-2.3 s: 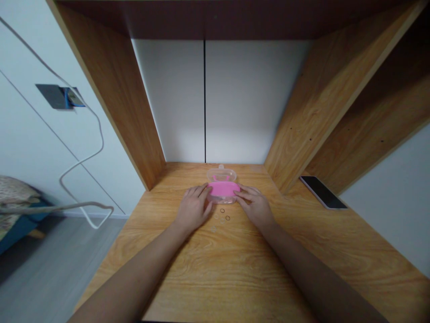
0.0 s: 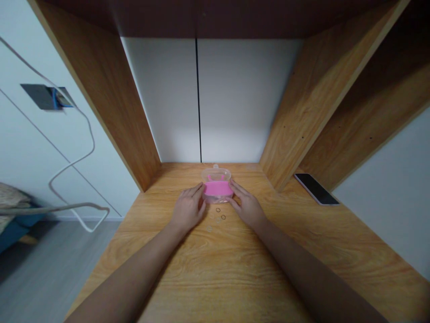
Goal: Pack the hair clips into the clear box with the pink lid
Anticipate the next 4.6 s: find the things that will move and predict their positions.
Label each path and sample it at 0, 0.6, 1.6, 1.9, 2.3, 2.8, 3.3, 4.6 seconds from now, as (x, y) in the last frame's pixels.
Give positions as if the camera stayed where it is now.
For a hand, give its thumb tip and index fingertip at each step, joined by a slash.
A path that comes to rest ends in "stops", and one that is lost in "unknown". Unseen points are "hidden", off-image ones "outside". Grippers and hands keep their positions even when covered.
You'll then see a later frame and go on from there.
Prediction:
left hand: (204, 201)/(207, 186) (195, 201)/(198, 199) (203, 211)/(203, 210) (204, 211)/(203, 210) (209, 215)/(208, 216) (215, 218)/(215, 219) (215, 215)/(218, 214) (217, 214)/(220, 212)
right hand: (229, 198)/(227, 182) (232, 201)/(225, 196) (226, 212)/(220, 209) (226, 212)/(220, 210) (225, 213)/(220, 210) (223, 218)/(220, 218) (223, 215)/(221, 215) (224, 212)/(218, 211)

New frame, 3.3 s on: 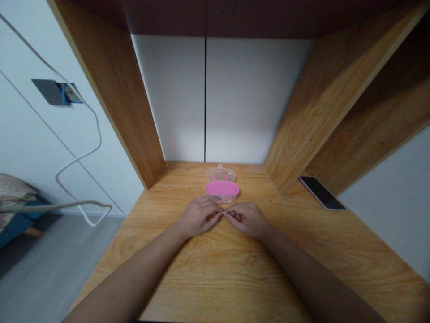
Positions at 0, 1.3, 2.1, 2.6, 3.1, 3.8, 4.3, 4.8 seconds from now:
tiny white clip: (223, 213) (224, 212) (224, 211) (223, 212) (225, 209) (237, 192) stops
left hand: (220, 216)/(223, 214) (222, 215)/(224, 212) (222, 214)/(224, 211) (221, 213)/(223, 212) (220, 212)/(223, 209) (214, 206)/(220, 197) (213, 206)/(218, 193) (213, 206)/(219, 193)
right hand: (228, 215)/(225, 215) (228, 212)/(222, 212) (226, 214)/(222, 211) (227, 215)/(224, 215) (229, 212)/(226, 211) (240, 193)/(237, 193) stops

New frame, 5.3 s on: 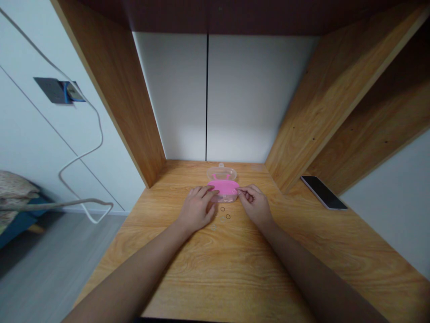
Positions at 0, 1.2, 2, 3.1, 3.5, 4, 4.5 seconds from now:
left hand: (214, 205)/(220, 192) (213, 205)/(219, 192) (215, 215)/(217, 215) (215, 218)/(215, 219) (215, 218)/(215, 219) (215, 217)/(214, 217) (218, 216)/(219, 219)
right hand: (239, 191)/(237, 193) (237, 199)/(234, 188) (230, 215)/(224, 210) (228, 213)/(227, 214) (228, 215)/(225, 215) (228, 216)/(226, 216) (229, 218)/(228, 217)

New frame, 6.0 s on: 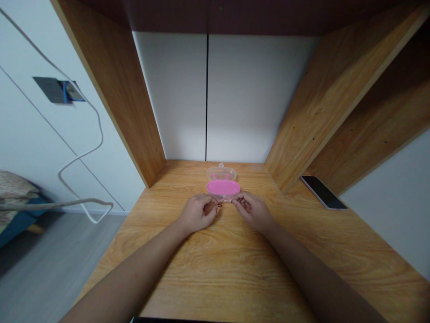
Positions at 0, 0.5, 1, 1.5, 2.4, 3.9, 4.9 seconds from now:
small dark ring clip: (219, 204) (214, 195) (218, 196) (222, 202) (223, 205) (213, 190) (214, 191)
small dark ring clip: (232, 201) (244, 188) (237, 193) (230, 201) (225, 205) hidden hidden
left hand: (216, 208)/(218, 207) (210, 198)/(211, 199) (214, 200)/(215, 201) (218, 205)/(220, 205) (221, 209)/(224, 209) (209, 193)/(210, 192) (211, 193)/(212, 191)
right hand: (236, 202)/(234, 203) (247, 190)/(245, 188) (239, 195)/(238, 194) (233, 201)/(230, 202) (229, 208)/(224, 206) (230, 206)/(226, 203) (230, 205)/(225, 195)

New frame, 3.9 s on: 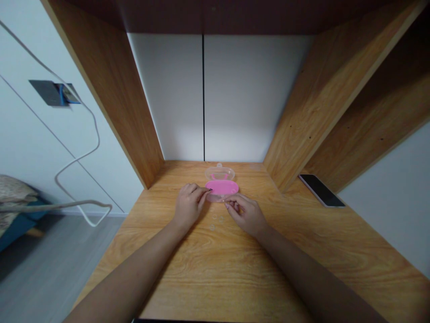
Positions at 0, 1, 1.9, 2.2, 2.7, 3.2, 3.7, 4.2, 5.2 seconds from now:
left hand: (207, 193)/(208, 192) (209, 193)/(210, 191) (212, 199)/(213, 191) (215, 202)/(217, 190) (211, 200)/(212, 194) (211, 213)/(208, 212) (211, 212)/(208, 211) (213, 214)/(211, 211) (217, 212)/(218, 213)
right hand: (229, 205)/(224, 202) (228, 205)/(223, 195) (228, 205)/(223, 196) (228, 205)/(223, 196) (229, 205)/(223, 196) (221, 224)/(216, 220) (222, 223)/(221, 223) (221, 224)/(219, 224) (225, 212)/(220, 212)

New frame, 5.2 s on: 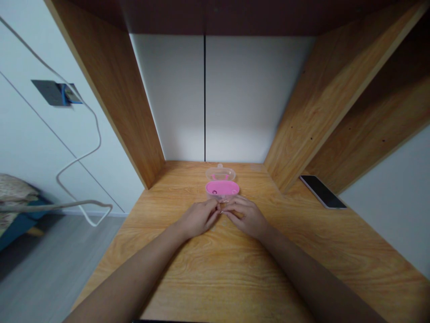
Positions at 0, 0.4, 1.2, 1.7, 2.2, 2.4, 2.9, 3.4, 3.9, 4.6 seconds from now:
right hand: (226, 212)/(221, 213) (228, 210)/(222, 207) (225, 212)/(224, 210) (226, 212)/(223, 211) (225, 212)/(223, 212) (225, 212)/(223, 210) (225, 213)/(225, 213) (226, 211)/(225, 212) (227, 212)/(225, 211) (230, 206)/(230, 207)

